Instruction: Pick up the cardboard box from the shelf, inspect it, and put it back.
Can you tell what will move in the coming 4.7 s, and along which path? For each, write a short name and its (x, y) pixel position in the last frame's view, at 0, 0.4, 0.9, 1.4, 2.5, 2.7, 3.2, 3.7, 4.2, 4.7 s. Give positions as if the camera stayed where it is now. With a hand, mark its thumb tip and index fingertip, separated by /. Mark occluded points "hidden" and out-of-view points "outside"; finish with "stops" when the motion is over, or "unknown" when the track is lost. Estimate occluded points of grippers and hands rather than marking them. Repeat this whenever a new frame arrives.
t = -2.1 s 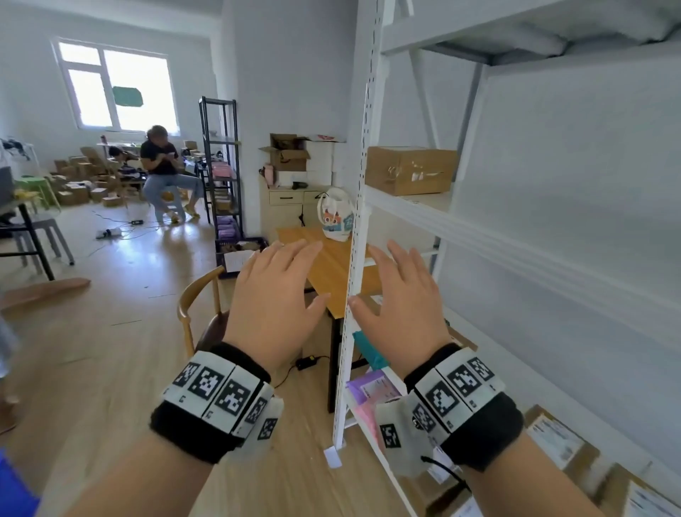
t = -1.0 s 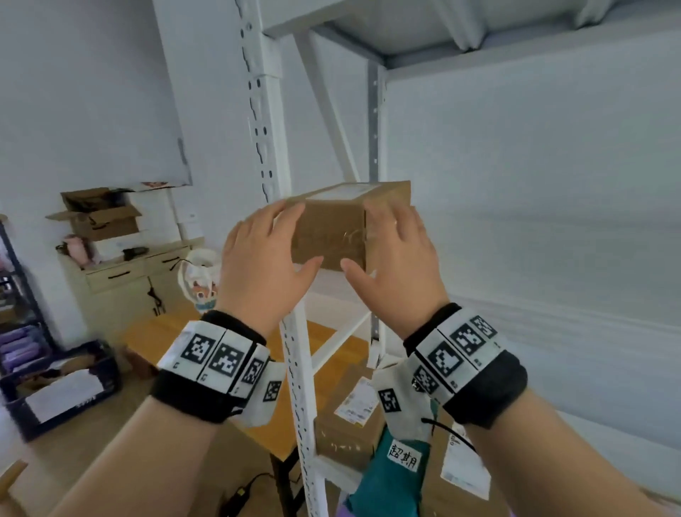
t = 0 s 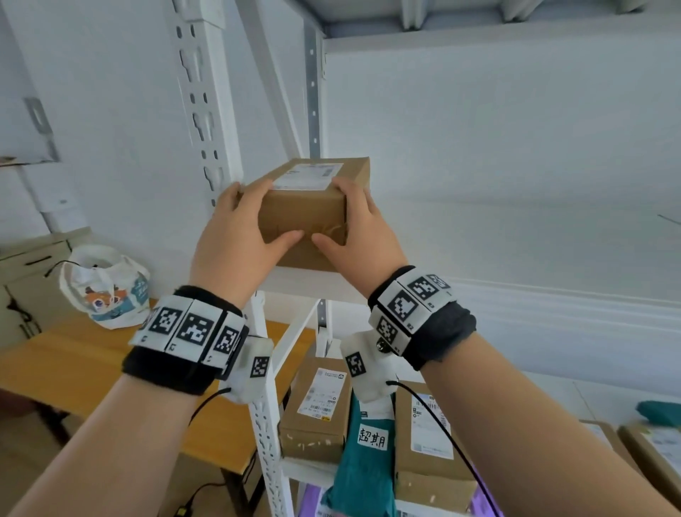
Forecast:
cardboard box with red handwriting: (314, 208) (323, 196) (362, 182) (374, 181) (378, 178) (378, 176) (389, 262) (391, 355) (388, 441) (415, 469)
left hand: (299, 230)/(269, 178) (313, 232)/(280, 191) (326, 237)/(310, 225) (336, 256)/(299, 208) (342, 276)/(304, 208) (342, 284)/(305, 216) (357, 390)/(323, 345) (324, 488)/(301, 406) outside/(315, 450) outside
right hand: (313, 235)/(331, 181) (328, 239)/(357, 190) (377, 246)/(408, 221) (391, 262)/(445, 199) (393, 282)/(457, 194) (396, 288)/(455, 202) (412, 402)/(476, 308) outside/(474, 431) outside/(468, 488) outside

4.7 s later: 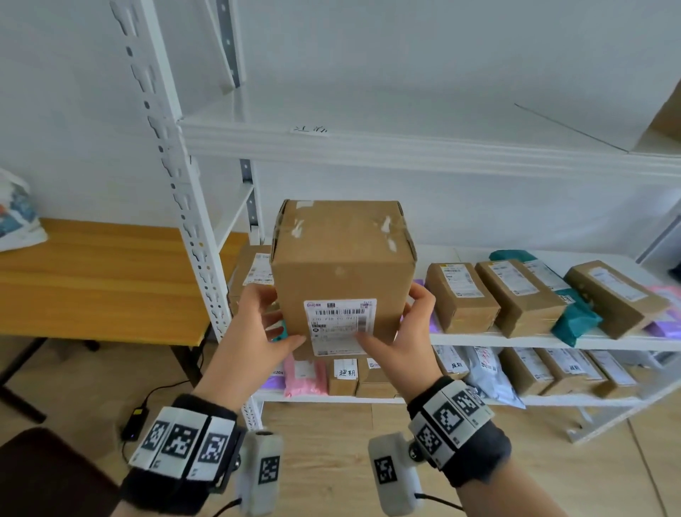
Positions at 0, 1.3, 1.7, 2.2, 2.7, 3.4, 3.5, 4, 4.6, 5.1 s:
cardboard box with red handwriting: (343, 275) (344, 263) (316, 253) (323, 247) (333, 262) (326, 111) (314, 97) (282, 50) (301, 90) (302, 95)
left hand: (305, 336)/(285, 295) (297, 273)/(297, 246) (256, 273)/(271, 260) (235, 252)/(272, 242) (256, 261)/(281, 239) (263, 61)/(280, 48) (249, 40)/(269, 29) outside/(232, 7) (242, 10)/(258, 41) (243, 24)/(253, 43)
right hand: (356, 332)/(392, 291) (392, 273)/(393, 265) (392, 278)/(365, 259) (395, 268)/(386, 236) (413, 258)/(385, 241) (421, 104)/(393, 85) (401, 89)/(378, 66) (330, 24)/(312, 15) (341, 39)/(322, 55) (340, 43)/(330, 63)

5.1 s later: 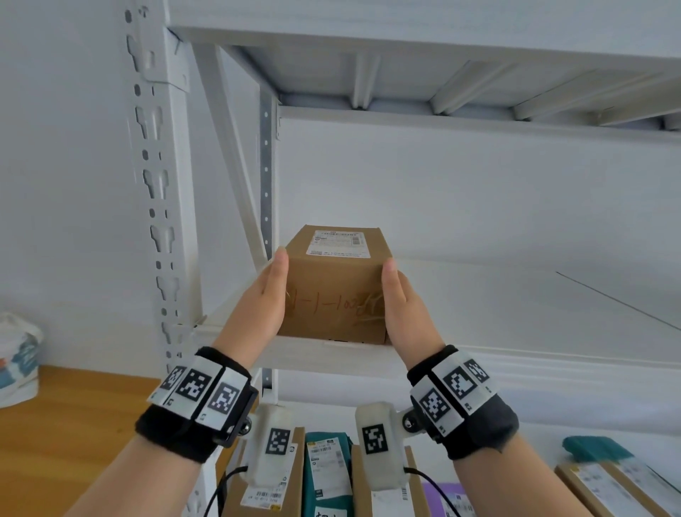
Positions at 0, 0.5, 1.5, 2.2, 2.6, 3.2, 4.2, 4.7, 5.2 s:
cardboard box with yellow-marked label: (266, 480) (266, 480) (266, 480) (266, 480) (266, 480) (267, 484) (270, 468) (279, 455) outside
left hand: (284, 246)/(291, 247) (296, 265)/(268, 222) outside/(265, 503) outside outside/(244, 510) outside/(255, 480) outside/(257, 477) outside/(267, 462) outside
right hand: (387, 257)/(372, 265) (368, 277)/(405, 238) outside outside outside/(300, 492) outside/(301, 488) outside/(306, 467) outside/(314, 457) outside

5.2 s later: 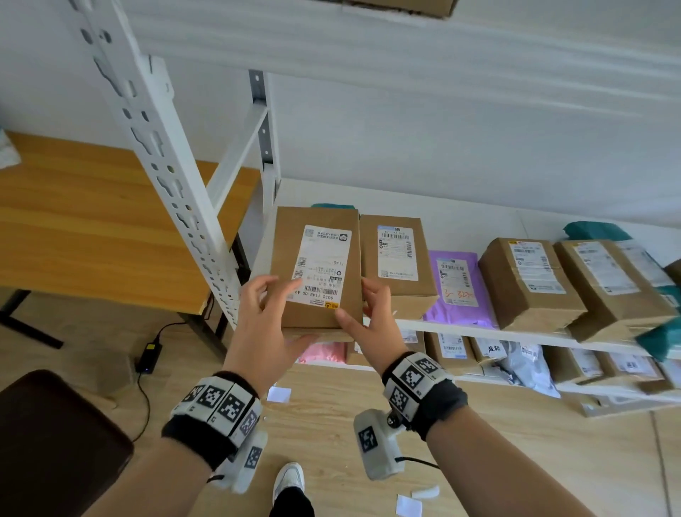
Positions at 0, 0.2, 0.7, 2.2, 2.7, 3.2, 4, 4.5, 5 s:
cardboard box with yellow-marked label: (316, 269) (330, 281) (355, 326) (424, 403) (399, 392) (384, 392) (409, 408) (359, 327) (290, 251)
left hand: (314, 336)/(296, 282) (323, 323)/(288, 272) (333, 362)/(297, 314) (424, 483)/(413, 423) (369, 426)/(351, 385) (314, 412)/(314, 379) (336, 382)/(362, 372) (316, 376)/(306, 320) (245, 296)/(224, 248)
right hand: (335, 314)/(356, 286) (350, 329)/(374, 298) (383, 404)/(413, 334) (458, 417)/(455, 390) (448, 440)/(448, 381) (466, 470)/(451, 407) (494, 400)/(458, 384) (416, 373)/(411, 333) (334, 302)/(329, 267)

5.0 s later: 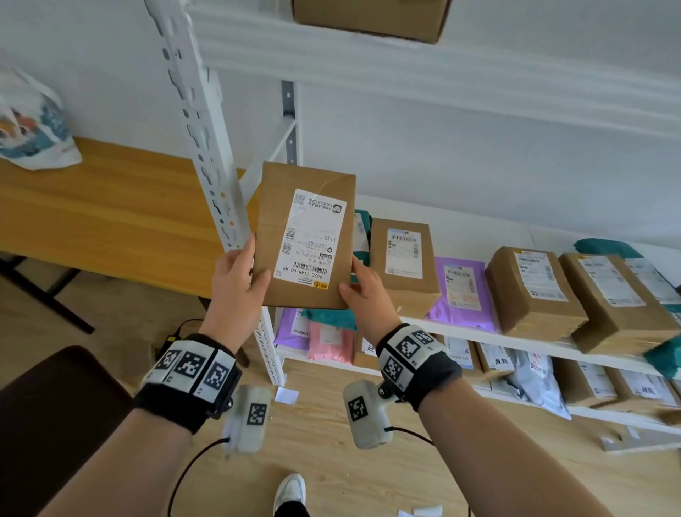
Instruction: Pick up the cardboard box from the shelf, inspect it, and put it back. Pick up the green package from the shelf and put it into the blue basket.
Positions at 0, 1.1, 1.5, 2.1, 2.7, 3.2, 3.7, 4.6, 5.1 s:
cardboard box with yellow-marked label: (305, 237) (296, 249) (297, 250) (295, 248) stops
green package with handwritten sticker: (360, 250) (360, 250) (360, 250) (360, 250) (360, 250) (348, 258) (348, 257) (352, 251) (355, 239)
left hand: (265, 270)/(250, 229) (266, 276)/(281, 247) (268, 276)/(278, 249) (270, 276)/(274, 253) (309, 301)/(324, 266) (344, 305)/(334, 275) (341, 300)/(339, 275) (335, 284)/(338, 260) (321, 273)/(317, 255)
right hand: (341, 283)/(339, 254) (319, 263)/(320, 259) (313, 266)/(324, 257) (311, 266)/(324, 254) (355, 265)/(369, 257) (348, 295)/(363, 286) (351, 293)/(356, 291) (357, 285)/(367, 277) (360, 293)/(379, 271)

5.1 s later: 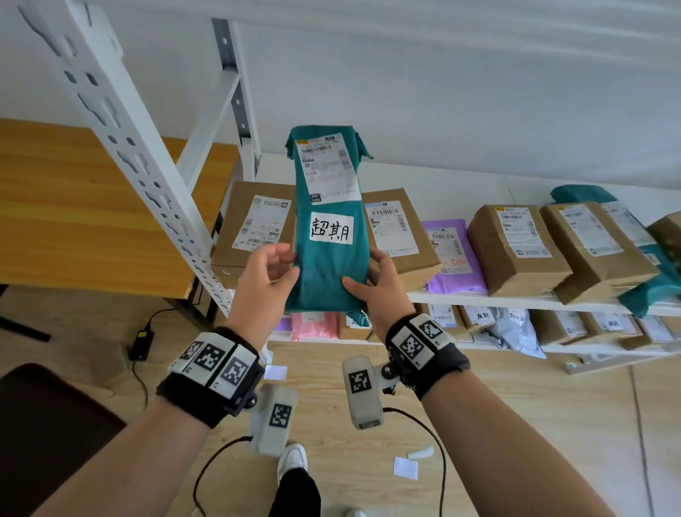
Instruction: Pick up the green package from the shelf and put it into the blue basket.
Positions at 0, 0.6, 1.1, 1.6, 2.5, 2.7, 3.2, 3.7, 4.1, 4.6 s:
green package with handwritten sticker: (329, 221) (347, 228) (376, 263) (403, 296) (424, 305) (439, 311) (477, 292) (587, 301) outside outside
left hand: (295, 267)/(287, 245) (341, 282)/(329, 260) (371, 327)/(372, 309) (396, 366)/(391, 335) (424, 342)/(417, 309) (438, 339)/(441, 314) (475, 294)/(479, 278) (586, 282)/(592, 277) outside outside
right hand: (342, 282)/(359, 252) (376, 318)/(394, 270) (405, 362)/(420, 304) (452, 350)/(443, 311) (461, 380)/(462, 338) (475, 385)/(474, 341) (513, 358)/(517, 312) (654, 336)/outside outside outside

